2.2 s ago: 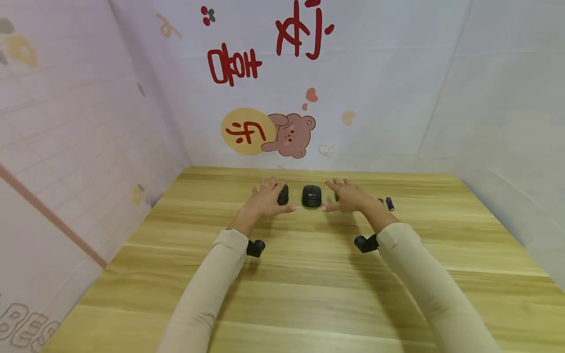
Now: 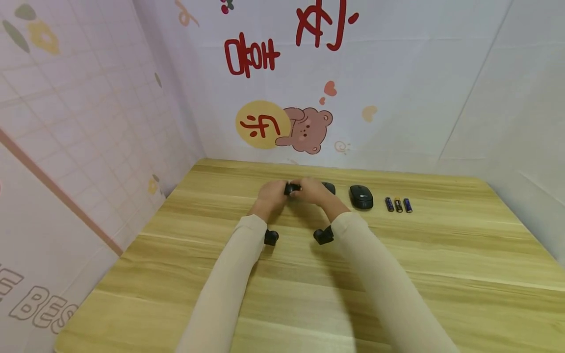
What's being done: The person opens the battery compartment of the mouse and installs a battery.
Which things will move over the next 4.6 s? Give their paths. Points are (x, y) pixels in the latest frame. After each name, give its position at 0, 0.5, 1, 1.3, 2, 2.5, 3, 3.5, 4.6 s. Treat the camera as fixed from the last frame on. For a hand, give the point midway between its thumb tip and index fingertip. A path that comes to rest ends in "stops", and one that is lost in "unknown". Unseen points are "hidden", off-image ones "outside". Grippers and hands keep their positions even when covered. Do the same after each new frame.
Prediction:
black wireless mouse: (292, 188) (298, 188) (311, 192) (316, 203) (319, 206) (322, 207) (323, 207) (323, 210) (304, 214)
black mouse battery cover: hidden hidden hidden hidden hidden (324, 185) (326, 182) (329, 179) (312, 165)
left hand: (288, 193) (298, 182) (311, 177) (317, 188) (319, 191) (322, 192) (323, 193) (323, 194) (303, 197)
right hand: (290, 189) (301, 177) (319, 177) (323, 186) (323, 195) (325, 197) (328, 195) (328, 192) (314, 174)

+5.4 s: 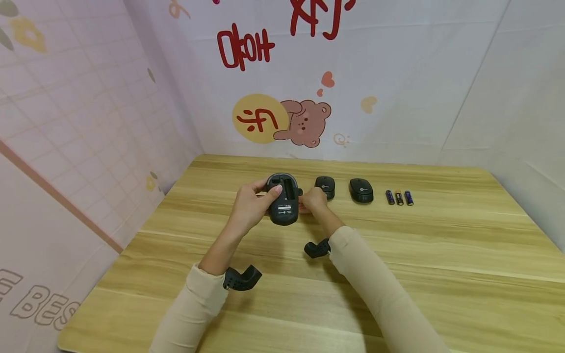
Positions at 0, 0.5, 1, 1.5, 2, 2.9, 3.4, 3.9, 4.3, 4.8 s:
black wireless mouse: (283, 199) (285, 200) (288, 201) (303, 208) (313, 214) (316, 215) stops
blue AA battery: (390, 197) (390, 197) (390, 197) (390, 197) (390, 197) (390, 195) (382, 182) (371, 174) (354, 180) (342, 187)
left hand: (279, 183) (282, 184) (285, 185) (302, 191) (313, 197) (316, 199) stops
right hand: (301, 201) (305, 203) (307, 204) (330, 196) (387, 188) (390, 194) (382, 182) (370, 173) (356, 176) (346, 184)

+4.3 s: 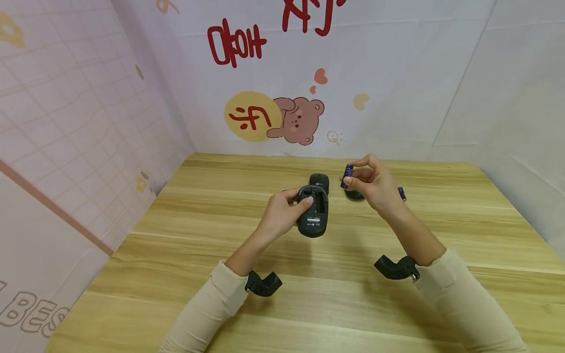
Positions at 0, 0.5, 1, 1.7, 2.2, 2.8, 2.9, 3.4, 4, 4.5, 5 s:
black wireless mouse: (313, 211) (313, 210) (313, 211) (313, 210) (312, 210) (316, 209) (317, 210) (319, 211) (320, 210) (299, 194) (275, 192)
blue AA battery: (347, 176) (335, 184) (323, 193) (319, 200) (319, 201) (322, 200) (322, 201) (325, 202) (327, 202) (307, 187) (280, 188)
left hand: (312, 194) (312, 194) (312, 195) (313, 193) (312, 192) (315, 192) (316, 192) (317, 192) (319, 191) (299, 178) (274, 178)
right hand: (350, 173) (339, 181) (328, 187) (322, 195) (321, 197) (325, 195) (325, 195) (325, 198) (326, 196) (338, 183) (341, 192)

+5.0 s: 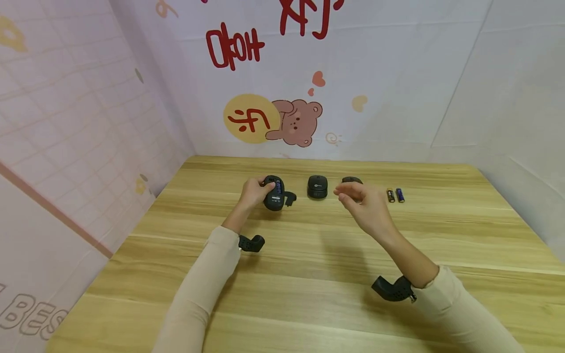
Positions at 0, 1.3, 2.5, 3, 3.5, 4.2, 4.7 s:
left hand: (272, 180) (260, 183) (317, 186) (317, 188) (312, 183) (320, 181) (321, 185)
right hand: (338, 193) (327, 212) (319, 184) (319, 186) (324, 182) (328, 182) (328, 187)

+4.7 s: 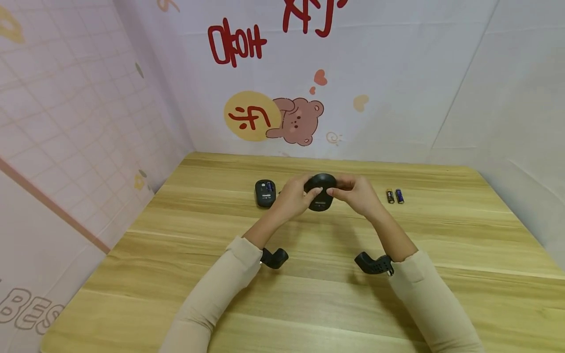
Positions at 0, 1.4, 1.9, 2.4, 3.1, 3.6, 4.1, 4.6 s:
black mouse battery cover: hidden hidden (326, 179) (327, 177) (330, 174) (333, 172) (334, 170) (333, 165)
right hand: (328, 187) (328, 190) (329, 190) (330, 190) (332, 187) (335, 186) (336, 182) (336, 176)

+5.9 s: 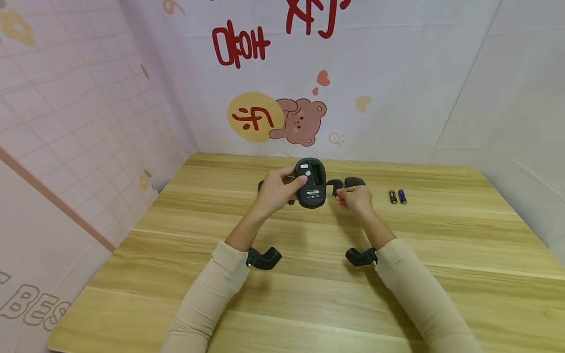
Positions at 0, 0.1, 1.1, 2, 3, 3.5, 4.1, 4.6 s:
black wireless mouse: (311, 183) (310, 184) (311, 186) (316, 188) (316, 192) stops
black mouse battery cover: (336, 185) (335, 189) (332, 198) stops
black and gold AA battery: (393, 196) (393, 196) (393, 196) (393, 196) (393, 196) (391, 195) (385, 184) (364, 192)
left hand: (307, 171) (307, 171) (308, 174) (313, 176) (312, 180) stops
right hand: (339, 192) (338, 195) (336, 206) (345, 199) (396, 191) (394, 195) (387, 185) (366, 193)

